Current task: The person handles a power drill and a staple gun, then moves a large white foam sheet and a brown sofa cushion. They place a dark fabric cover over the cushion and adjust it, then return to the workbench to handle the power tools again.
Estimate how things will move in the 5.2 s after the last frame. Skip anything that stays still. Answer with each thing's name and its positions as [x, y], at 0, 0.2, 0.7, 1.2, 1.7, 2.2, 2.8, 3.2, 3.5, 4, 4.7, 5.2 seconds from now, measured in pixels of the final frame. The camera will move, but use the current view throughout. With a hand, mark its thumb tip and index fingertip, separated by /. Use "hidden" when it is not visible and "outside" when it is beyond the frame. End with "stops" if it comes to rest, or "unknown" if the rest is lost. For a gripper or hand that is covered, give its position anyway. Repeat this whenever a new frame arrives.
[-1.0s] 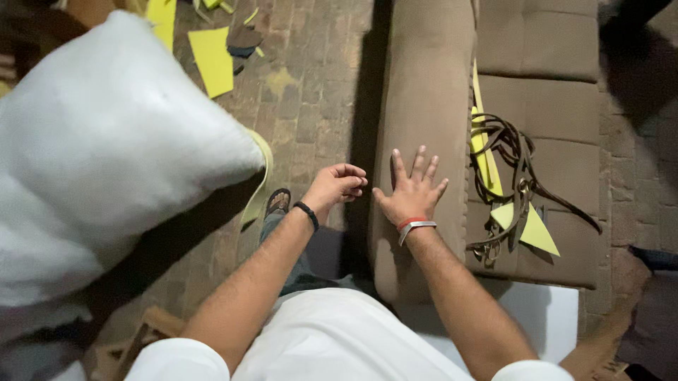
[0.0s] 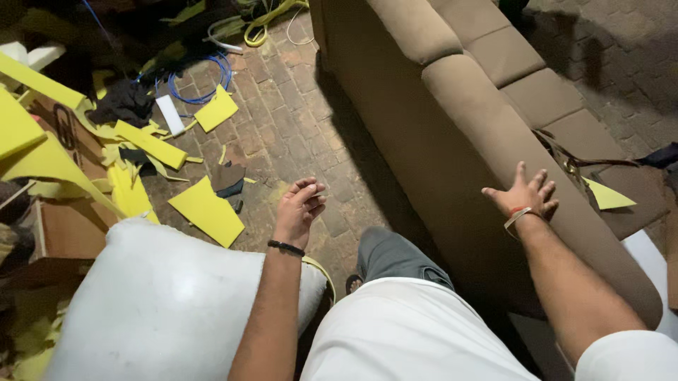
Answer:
left hand: [313, 187]/[313, 182] [312, 169]/[312, 164] [312, 89]/[313, 87] [322, 34]/[323, 33] outside outside outside outside outside outside outside outside
right hand: [482, 191]/[522, 159] [469, 175]/[497, 141] [434, 78]/[465, 61] [416, 42]/[442, 28] outside outside outside outside outside outside outside outside

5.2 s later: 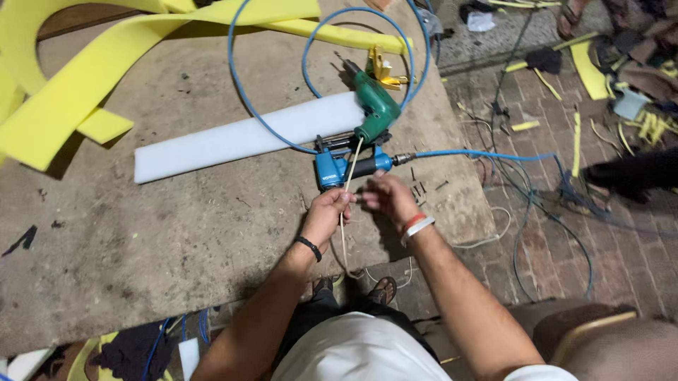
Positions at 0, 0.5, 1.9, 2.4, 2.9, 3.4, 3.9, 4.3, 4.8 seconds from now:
green corded power drill: [376, 103] [357, 145] [267, 254] [267, 269] [268, 272] [273, 270] [266, 262] stops
left hand: [348, 194]/[356, 202] [320, 254]/[328, 253] [297, 198]/[300, 187] [308, 200]/[307, 197] [307, 205]/[311, 202] [308, 207]/[315, 208] [327, 231]/[330, 225] [358, 271]/[359, 262] [379, 317]/[387, 309]
right hand: [379, 168]/[367, 176] [365, 147]/[348, 146] [296, 274]/[293, 231] [309, 292]/[308, 252] [310, 295]/[312, 255] [318, 297]/[316, 255] [327, 276]/[331, 250] [358, 286]/[364, 276] [391, 311]/[385, 308]

